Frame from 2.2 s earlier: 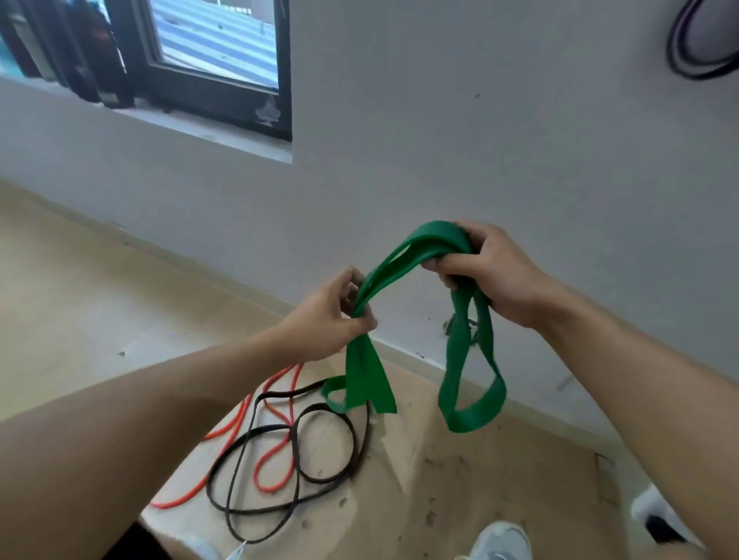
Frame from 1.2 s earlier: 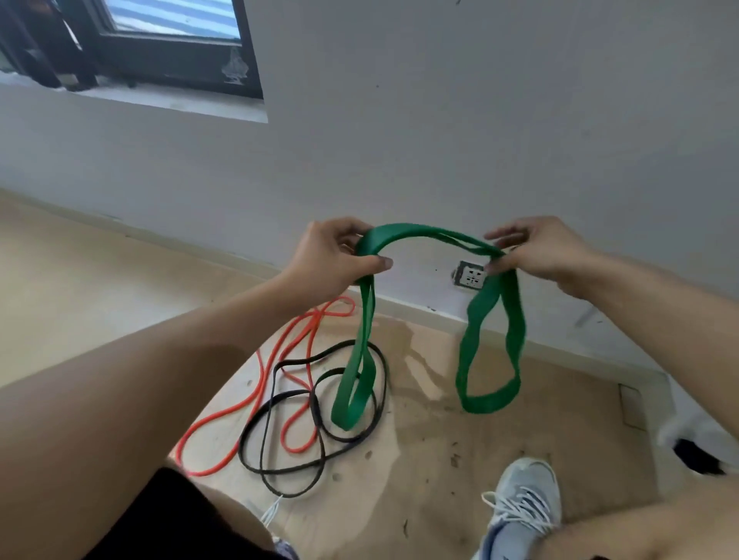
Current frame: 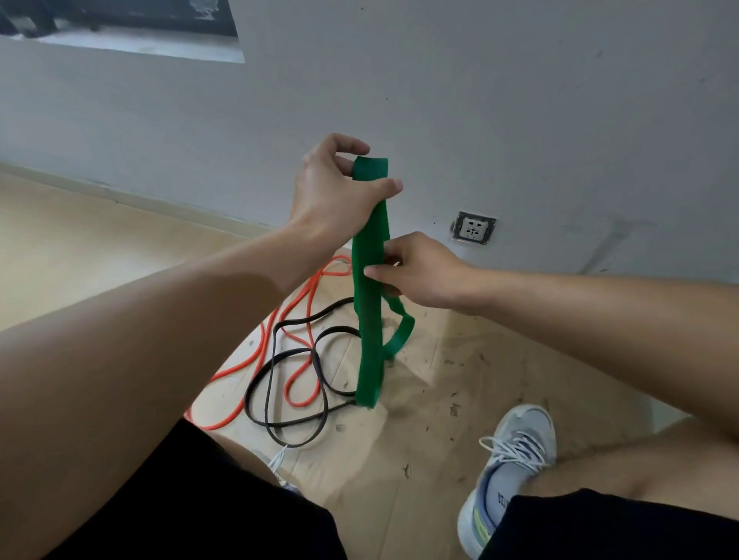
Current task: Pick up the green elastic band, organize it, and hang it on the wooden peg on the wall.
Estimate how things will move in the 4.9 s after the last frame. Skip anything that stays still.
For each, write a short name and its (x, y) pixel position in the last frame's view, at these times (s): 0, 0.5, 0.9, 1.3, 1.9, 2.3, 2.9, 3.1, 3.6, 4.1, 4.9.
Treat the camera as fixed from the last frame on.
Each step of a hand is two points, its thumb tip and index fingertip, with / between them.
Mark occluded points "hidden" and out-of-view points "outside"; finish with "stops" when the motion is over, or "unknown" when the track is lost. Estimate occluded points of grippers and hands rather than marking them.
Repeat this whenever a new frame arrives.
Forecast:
green elastic band: (369, 237) (406, 209) (399, 186) (393, 173) (392, 232) (395, 234) (408, 252) (401, 252) (393, 253) (394, 257) (389, 240)
left hand: (399, 176)/(367, 150) (386, 218)/(394, 155) (410, 199)/(395, 146) (411, 189)/(389, 129) (390, 135)/(364, 88) (279, 105)/(259, 82) (347, 259)/(338, 179) (388, 298)/(388, 209) (391, 275)/(387, 250) (390, 269)/(389, 255) (375, 252)/(385, 232)
right hand: (368, 267)/(364, 274) (407, 254)/(426, 199) (413, 241)/(423, 224) (391, 230)/(403, 211) (363, 289)/(374, 278) (404, 283)/(406, 263) (410, 287)/(412, 270) (398, 286)/(393, 262) (396, 290)/(400, 252) (404, 294)/(394, 260) (414, 277)/(409, 250)

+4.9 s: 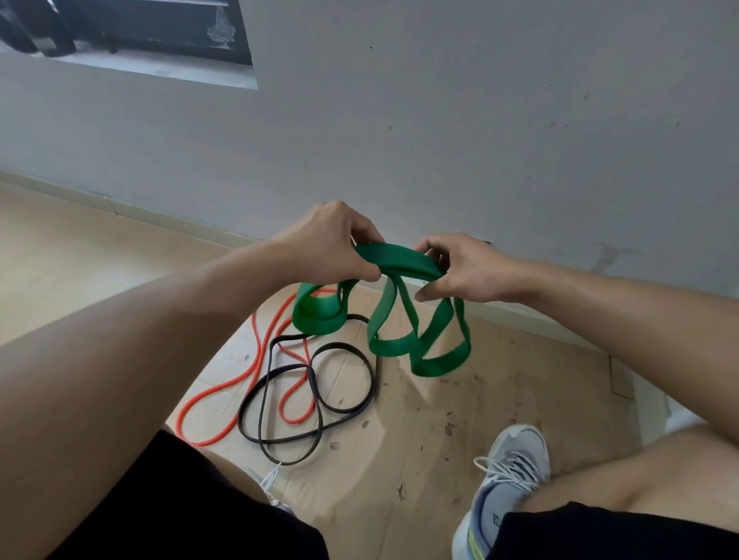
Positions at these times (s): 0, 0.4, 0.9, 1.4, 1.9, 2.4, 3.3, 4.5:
green elastic band: (393, 259) (385, 247) (382, 244) (389, 241) (382, 236) (388, 245) (393, 215) (428, 170)
left hand: (379, 270)/(389, 251) (380, 258)/(385, 237) (383, 257)/(387, 236) (386, 257)/(387, 233) (367, 250)/(372, 228) (386, 264)/(381, 248) (390, 221)/(370, 207) (414, 195)/(407, 174)
right hand: (415, 295)/(411, 269) (396, 302)/(393, 276) (420, 292)/(389, 282) (398, 299)/(394, 269) (401, 277)/(395, 261) (396, 277)/(396, 245) (399, 244)/(417, 225) (429, 191)/(448, 166)

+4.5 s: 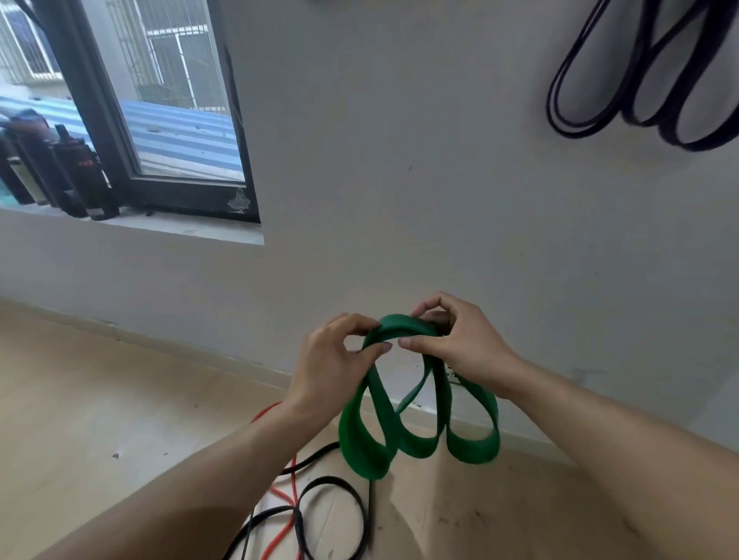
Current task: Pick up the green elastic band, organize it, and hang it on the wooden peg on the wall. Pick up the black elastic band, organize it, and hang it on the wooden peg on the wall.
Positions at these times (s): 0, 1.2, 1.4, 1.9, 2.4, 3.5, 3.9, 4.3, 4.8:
green elastic band: (398, 326) outside outside outside outside outside outside outside outside
left hand: (388, 345)/(382, 329) outside outside outside outside outside outside outside (447, 194)/(423, 159)
right hand: (400, 342)/(414, 321) outside outside outside outside outside outside outside (489, 131)/(483, 104)

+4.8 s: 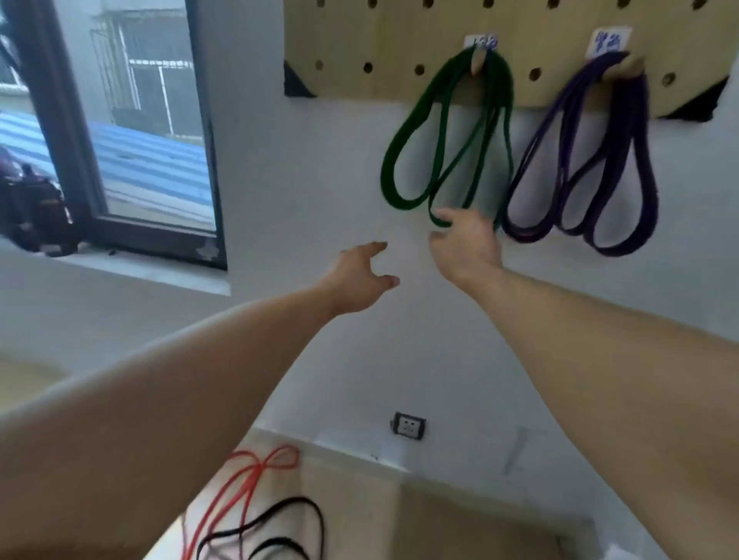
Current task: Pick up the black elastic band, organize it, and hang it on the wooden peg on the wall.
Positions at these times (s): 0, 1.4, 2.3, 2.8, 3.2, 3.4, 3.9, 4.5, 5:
black elastic band: (268, 533) (268, 533) (258, 491) (297, 522) (300, 556) (310, 544) (324, 493) (304, 511) (313, 480)
left hand: (401, 281)/(383, 245) (203, 548)/(208, 509) (259, 470)/(256, 425) (308, 476)/(294, 472) (305, 448)/(299, 448) (307, 442)/(304, 442) (225, 371)/(228, 377) (310, 514)/(305, 452) (289, 432)/(287, 432)
right hand: (438, 231)/(434, 206) outside (254, 434)/(262, 429) (321, 439)/(315, 439) (317, 450)/(311, 439) (299, 487)/(293, 460) (328, 527)/(346, 527) (297, 497)/(298, 454) (329, 520)/(323, 502)

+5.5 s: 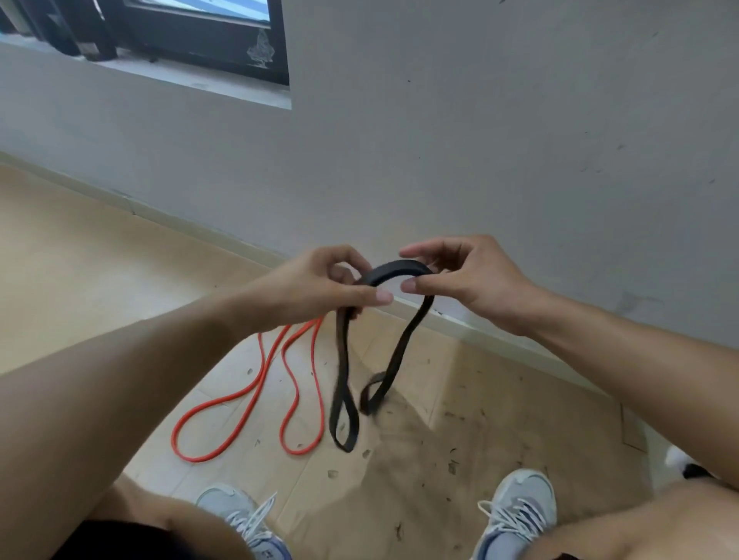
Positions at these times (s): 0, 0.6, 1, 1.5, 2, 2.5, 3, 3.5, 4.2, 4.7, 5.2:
black elastic band: (395, 271) (402, 263) (395, 267) (388, 265) (396, 274) (398, 322) (385, 329) (383, 331) (401, 321) (386, 324) (381, 334)
left hand: (389, 299)/(376, 288) (418, 273)/(401, 282) (402, 275)/(394, 273) (401, 276)/(392, 269) (411, 287)/(398, 276) (416, 270)/(402, 262) (420, 264)/(393, 260) (420, 263)/(394, 264) (340, 203)/(338, 214) (372, 232)/(363, 237) (400, 269)/(387, 266)
right hand: (404, 288)/(402, 258) (417, 320)/(418, 305) (415, 335)/(412, 310) (404, 322)/(391, 302) (391, 329)/(384, 308) (359, 351)/(361, 321) (355, 355)/(362, 328) (357, 362)/(357, 327) (381, 359)/(401, 343) (372, 348)/(374, 346) (353, 362)/(340, 338)

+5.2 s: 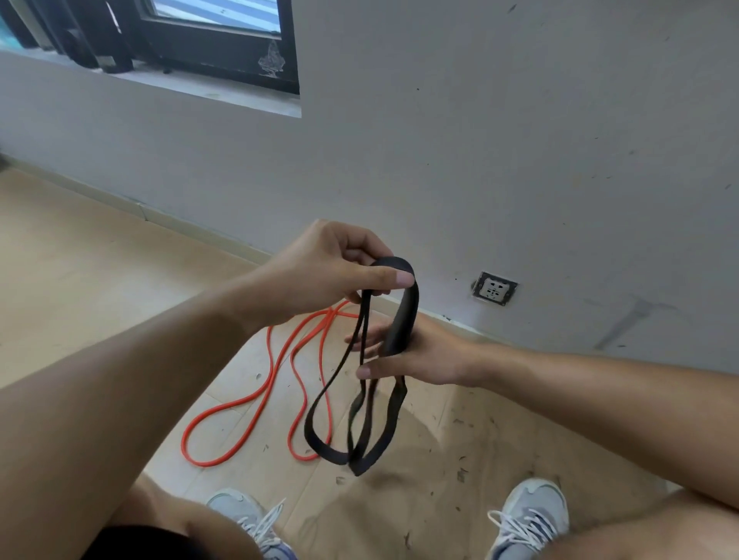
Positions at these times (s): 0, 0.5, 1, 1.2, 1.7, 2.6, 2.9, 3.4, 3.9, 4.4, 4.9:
black elastic band: (390, 341) (398, 331) (410, 315) (417, 308) (410, 324) (402, 308) (401, 305) (397, 294) (400, 277) (413, 281) (424, 253)
left hand: (410, 277)/(396, 273) (391, 238)/(379, 241) (323, 192)/(330, 203) (291, 220)/(296, 233) (411, 355)/(402, 305) (422, 329)/(404, 310) (414, 315)/(402, 309) (411, 303)/(403, 297) (412, 284)/(404, 278) (409, 289)/(406, 265) (419, 267)/(418, 239)
right hand: (362, 369)/(349, 344) (369, 355)/(374, 340) (405, 348)/(399, 335) (419, 336)/(423, 322) (410, 342)/(422, 309) (407, 333)/(407, 309) (409, 343)/(404, 319) (405, 328)/(395, 309) (405, 303)/(411, 285) (414, 295)/(424, 269) (429, 269)/(446, 253)

